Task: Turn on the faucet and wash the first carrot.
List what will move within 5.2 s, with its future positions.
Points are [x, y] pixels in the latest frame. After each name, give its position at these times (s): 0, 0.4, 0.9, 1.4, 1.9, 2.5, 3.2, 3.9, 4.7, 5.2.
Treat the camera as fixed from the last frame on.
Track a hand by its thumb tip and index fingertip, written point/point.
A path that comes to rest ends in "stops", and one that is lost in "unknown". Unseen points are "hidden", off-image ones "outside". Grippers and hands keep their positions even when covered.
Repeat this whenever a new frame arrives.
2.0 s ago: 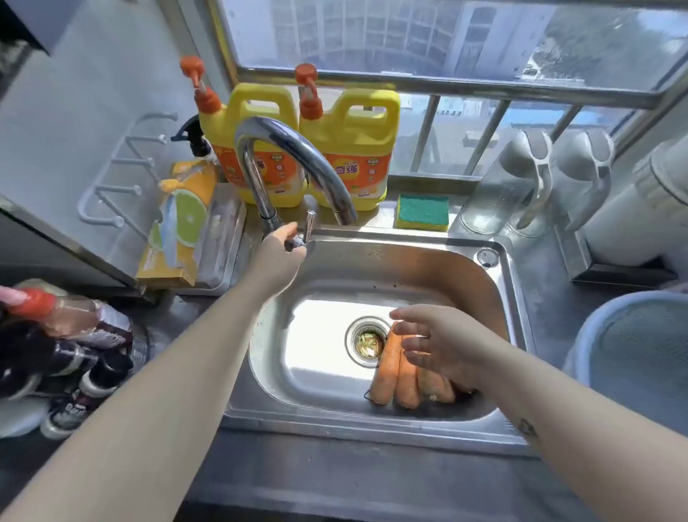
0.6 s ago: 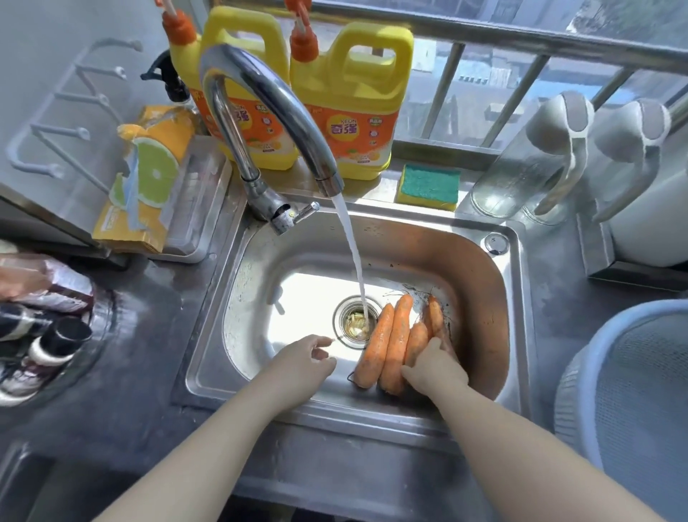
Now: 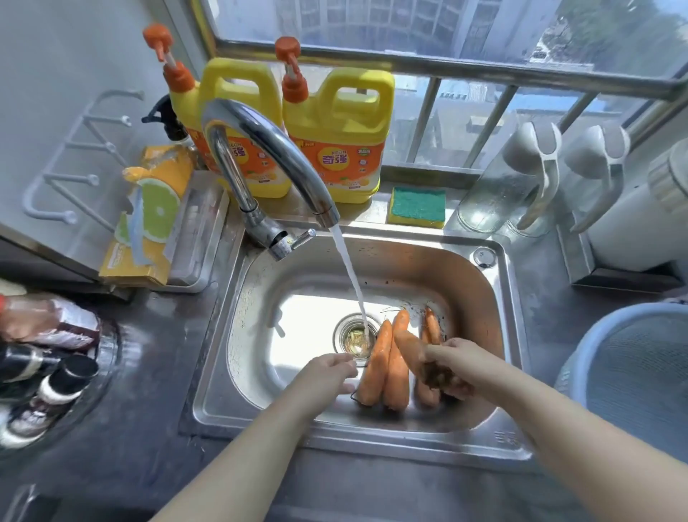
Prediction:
thick orange carrot: [417, 354] [371, 321] [376, 297] [375, 294] [379, 287] [374, 297] [377, 290] [379, 290] [379, 277] [374, 277]
left hand: [355, 364]/[358, 361] [339, 285]/[364, 293] [348, 252]/[353, 258] [347, 252]/[361, 259] [347, 249]/[365, 250] [347, 249]/[361, 254] [354, 256]/[365, 259] [345, 249]/[363, 256] [338, 271]/[331, 265] [354, 291]/[354, 267]
right hand: [416, 357]/[429, 371] [382, 332]/[378, 336] [371, 301]/[385, 321] [362, 306]/[382, 322] [373, 284]/[382, 309] [369, 303]/[381, 321] [374, 300]/[383, 312] [374, 298]/[382, 311] [390, 264]/[396, 267] [393, 242]/[390, 274]

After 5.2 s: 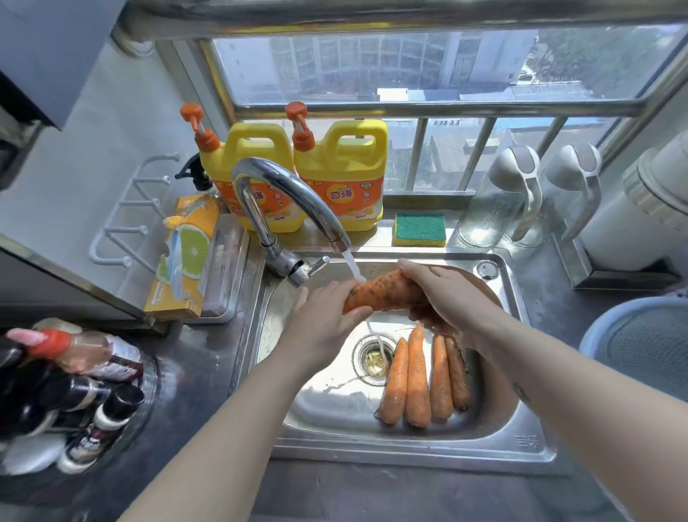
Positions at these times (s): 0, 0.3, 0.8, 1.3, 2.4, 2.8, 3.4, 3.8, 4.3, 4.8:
thick orange carrot: [385, 293] [393, 292] [393, 279] [388, 282] [384, 277] [381, 293] [385, 298] [391, 291] [386, 296] [367, 302]
left hand: [368, 307]/[366, 287] [369, 280]/[370, 308] [366, 277]/[372, 282] [357, 271]/[368, 280] [361, 268]/[364, 275] [357, 279]/[341, 270] [368, 283]/[361, 274] [367, 279]/[373, 273] [378, 285]/[359, 274] [375, 318]/[370, 316]
right hand: [398, 260]/[399, 289] [408, 262]/[408, 287] [412, 251]/[412, 273] [410, 255]/[408, 273] [408, 253]/[404, 274] [402, 274]/[396, 298] [390, 281]/[388, 297] [400, 272]/[398, 294] [396, 280]/[393, 309] [364, 274]/[367, 289]

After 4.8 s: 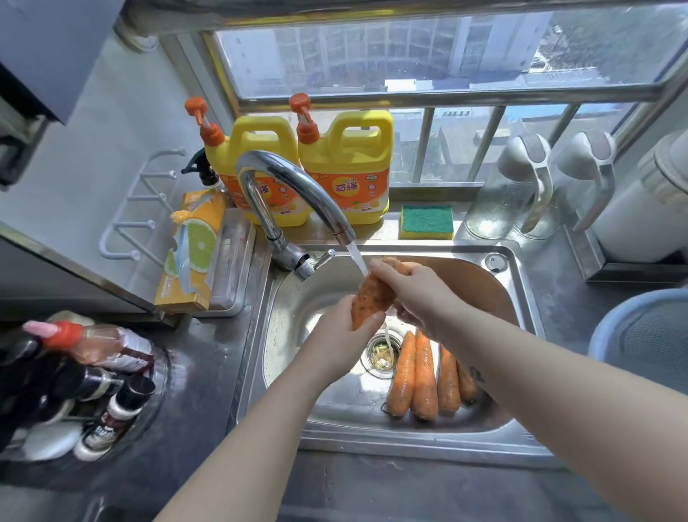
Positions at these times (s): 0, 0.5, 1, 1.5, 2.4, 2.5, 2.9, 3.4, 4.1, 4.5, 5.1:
thick orange carrot: [373, 295] [356, 298] [356, 301] [354, 301] [353, 304] [351, 303] [347, 298] [352, 304] [361, 302] [357, 300] [346, 299]
left hand: [381, 311]/[376, 309] [377, 315]/[368, 328] [372, 328]/[378, 316] [373, 326]/[372, 313] [371, 331]/[365, 300] [367, 331]/[365, 306] [366, 324]/[368, 300] [366, 332]/[358, 294] [350, 277]/[371, 317] [356, 295]/[354, 319] [367, 304]/[358, 315]
right hand: [370, 267]/[373, 282] [352, 273]/[351, 286] [349, 279]/[356, 284] [365, 269]/[348, 290] [350, 273]/[347, 298] [354, 273]/[347, 298] [352, 280]/[342, 287] [347, 280]/[344, 289] [372, 259]/[357, 284] [366, 255]/[355, 287] [351, 276]/[349, 291]

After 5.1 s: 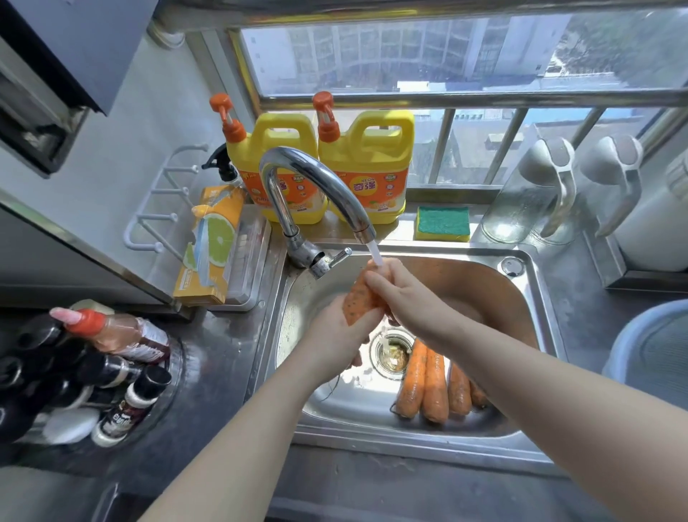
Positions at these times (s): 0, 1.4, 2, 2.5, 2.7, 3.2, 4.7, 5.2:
thick orange carrot: [362, 297] [367, 300] [376, 294] [369, 295] [378, 289] [374, 296] [375, 273] [374, 268]
left hand: [384, 303]/[374, 314] [381, 318]/[374, 303] [362, 311]/[372, 272] [368, 327]/[359, 316] [358, 307]/[364, 287] [371, 326]/[367, 321] [372, 267]/[370, 271] [374, 276]/[364, 259]
right hand: [368, 275]/[366, 289] [380, 315]/[373, 264] [392, 327]/[391, 309] [391, 291]/[381, 276] [401, 303]/[396, 291] [391, 291]/[381, 293] [374, 279]/[384, 263] [377, 269]/[384, 266]

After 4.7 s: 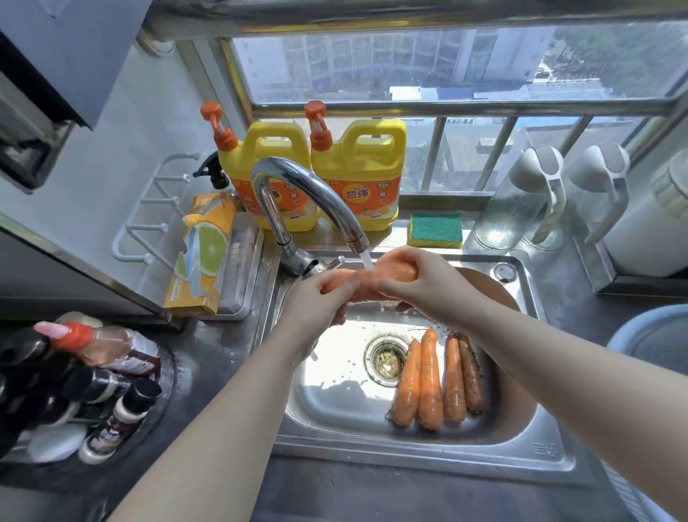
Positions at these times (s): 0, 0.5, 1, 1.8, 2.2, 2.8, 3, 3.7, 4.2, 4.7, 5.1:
thick orange carrot: [369, 282] [368, 277] [370, 280] [374, 278] [370, 275] [381, 277] [383, 278] [375, 277] [373, 279] stops
left hand: [365, 276]/[364, 280] [367, 285]/[357, 267] [347, 270]/[357, 272] [352, 265]/[361, 268] [369, 283]/[361, 268] [364, 282]/[367, 265] [370, 285]/[370, 269] [370, 276]/[358, 271] [367, 281]/[368, 274] [359, 296]/[359, 276] [359, 293]/[359, 271]

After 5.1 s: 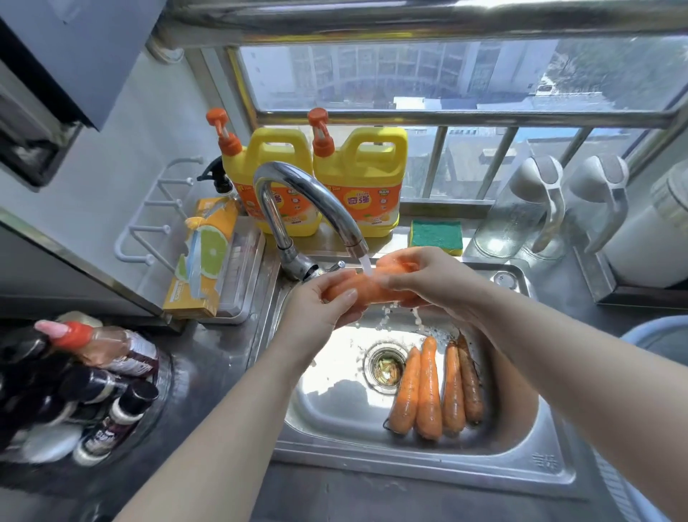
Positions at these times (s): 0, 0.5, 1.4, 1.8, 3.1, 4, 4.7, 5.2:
thick orange carrot: [368, 286] [363, 287] [362, 285] [359, 284] [364, 300] [369, 294] [363, 298] [368, 298]
left hand: [358, 298]/[358, 276] [354, 291]/[350, 279] [350, 297]/[348, 275] [343, 296]/[343, 274] [363, 304]/[358, 293] [387, 303]/[380, 279] [380, 317]/[360, 279] [388, 318]/[365, 276]
right hand: [375, 283]/[377, 273] [365, 285]/[370, 276] [373, 283]/[382, 276] [373, 281]/[377, 270] [376, 295]/[374, 278] [368, 293]/[369, 271] [364, 292]/[359, 284] [363, 281]/[359, 281]

